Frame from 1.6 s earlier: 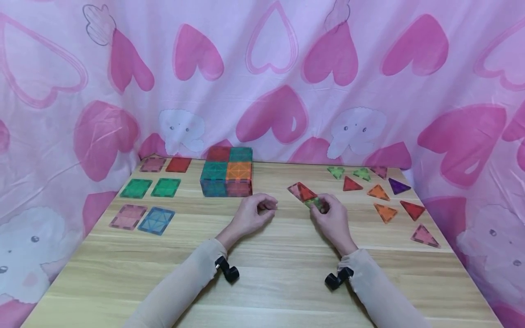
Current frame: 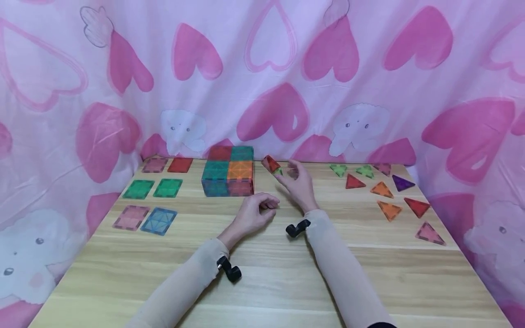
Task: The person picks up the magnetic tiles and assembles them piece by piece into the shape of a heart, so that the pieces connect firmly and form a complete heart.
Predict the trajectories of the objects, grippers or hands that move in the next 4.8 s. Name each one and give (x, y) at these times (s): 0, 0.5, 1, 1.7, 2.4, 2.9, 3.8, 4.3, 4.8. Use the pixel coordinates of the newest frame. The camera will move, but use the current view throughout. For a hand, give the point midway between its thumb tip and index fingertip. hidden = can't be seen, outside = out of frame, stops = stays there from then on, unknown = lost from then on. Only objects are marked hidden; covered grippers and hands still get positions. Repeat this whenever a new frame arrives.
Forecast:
light green triangle tile: (338, 169) (338, 169) (336, 168) (318, 190) (290, 217) (291, 218) (285, 213) stops
red triangle tile: (354, 182) (354, 182) (354, 182) (354, 182) (354, 182) (354, 182) (350, 185) (338, 190) (335, 193)
left hand: (278, 208) (279, 209) (279, 210) (279, 210) (285, 215) (287, 212) (291, 212) (289, 216) (289, 216)
right hand: (284, 167) (334, 164) (338, 174) (323, 197) (301, 227) (342, 192) (350, 189) (344, 187) (338, 192)

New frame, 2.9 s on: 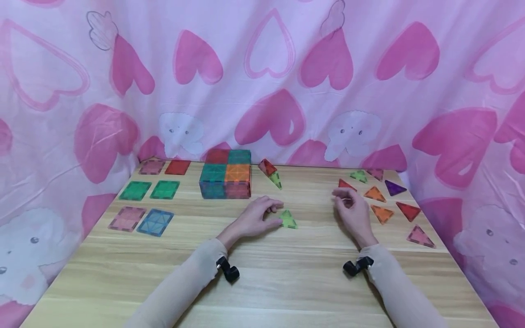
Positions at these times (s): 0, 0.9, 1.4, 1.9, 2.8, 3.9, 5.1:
light green triangle tile: (287, 220) (281, 214) stops
red triangle tile: (345, 185) (344, 187) (333, 192) (330, 194) (331, 193) (293, 212) (293, 211)
right hand: (336, 195) (344, 193) (338, 190) (333, 195) (336, 194) (301, 212) (385, 213)

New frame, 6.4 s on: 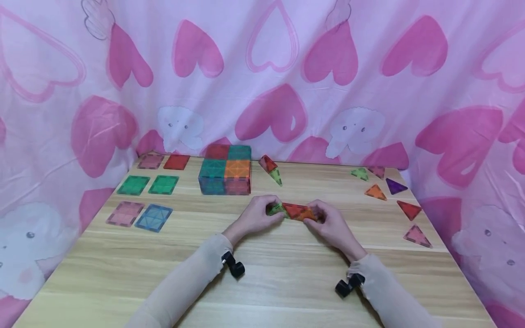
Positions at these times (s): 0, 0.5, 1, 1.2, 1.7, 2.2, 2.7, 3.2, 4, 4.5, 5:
light green triangle tile: (278, 209) (279, 209) (310, 202) (320, 191) (312, 185) (295, 171) (286, 164) stops
red triangle tile: (294, 210) (294, 211) (324, 200) (333, 192) (324, 188) (304, 173) (294, 168) stops
orange triangle tile: (308, 214) (307, 214) (335, 205) (343, 201) (332, 197) (311, 181) (302, 174) stops
orange triangle tile: (375, 192) (375, 192) (375, 192) (375, 192) (375, 192) (375, 192) (375, 192) (375, 192) (375, 192) (375, 188) (345, 194)
right hand: (305, 216) (307, 216) (338, 205) (349, 202) (337, 198) (310, 180) (300, 172) (300, 171) (335, 176) (365, 194) (339, 204)

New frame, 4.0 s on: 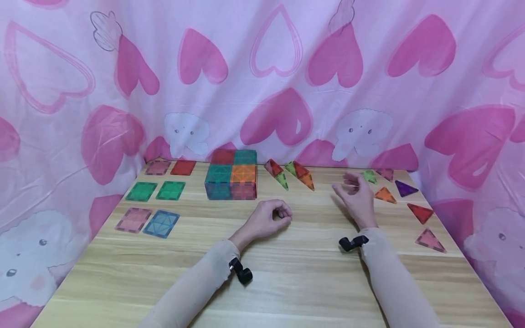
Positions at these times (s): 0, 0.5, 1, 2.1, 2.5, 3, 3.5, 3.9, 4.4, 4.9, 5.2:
orange triangle tile: (385, 195) (384, 191) (352, 197) (311, 218) (311, 218) (312, 217) (304, 223) (299, 217) stops
light green triangle tile: (369, 176) (369, 176) (369, 176) (369, 176) (369, 176) (368, 180) (361, 187) (356, 188) (351, 191) (361, 193) (362, 196)
left hand: (292, 220) (292, 219) (292, 219) (295, 215) (303, 212) (307, 221) (305, 225) (303, 215) (301, 221) stops
right hand: (342, 179) (374, 197) (347, 207) (352, 196) (375, 184) (371, 186) (364, 191) (360, 187) (356, 193) (357, 192) (358, 197)

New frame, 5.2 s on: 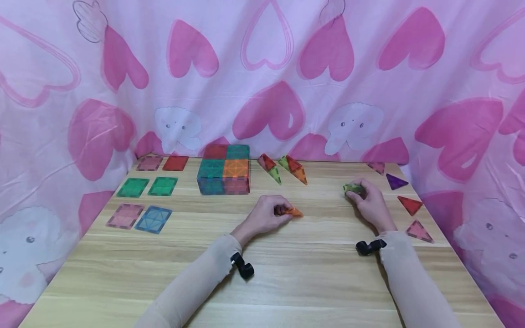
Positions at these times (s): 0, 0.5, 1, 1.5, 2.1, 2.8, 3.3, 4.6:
light green triangle tile: (353, 190) (318, 204) (308, 209) stops
pink triangle tile: (418, 231) (418, 231) (418, 231) (418, 231) (418, 231) (413, 231) (370, 229) (322, 213)
right hand: (349, 191) (315, 208) (305, 211) (337, 207) (419, 211) (412, 228) (366, 226) (319, 217)

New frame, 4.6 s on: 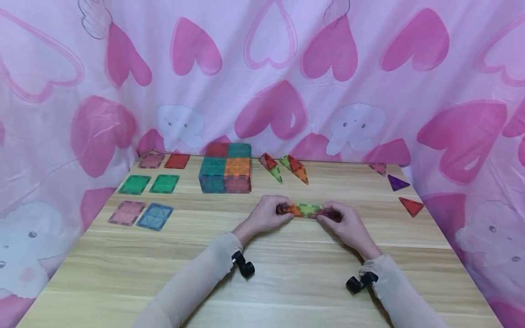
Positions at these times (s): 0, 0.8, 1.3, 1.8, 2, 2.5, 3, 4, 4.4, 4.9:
orange triangle tile: (294, 210) (341, 186) (337, 179) (320, 167) (314, 163) stops
light green triangle tile: (308, 210) (354, 190) (348, 182) (329, 170) (323, 166) stops
pink triangle tile: (323, 213) (365, 200) (356, 193) (337, 179) (330, 175) stops
red triangle tile: (411, 206) (411, 206) (411, 206) (411, 206) (411, 206) (411, 206) (411, 206) (409, 201) (391, 205) (337, 210)
right hand: (320, 217) (363, 202) (355, 194) (336, 179) (329, 176) (329, 173) (385, 166) (404, 196) (383, 202) (332, 210)

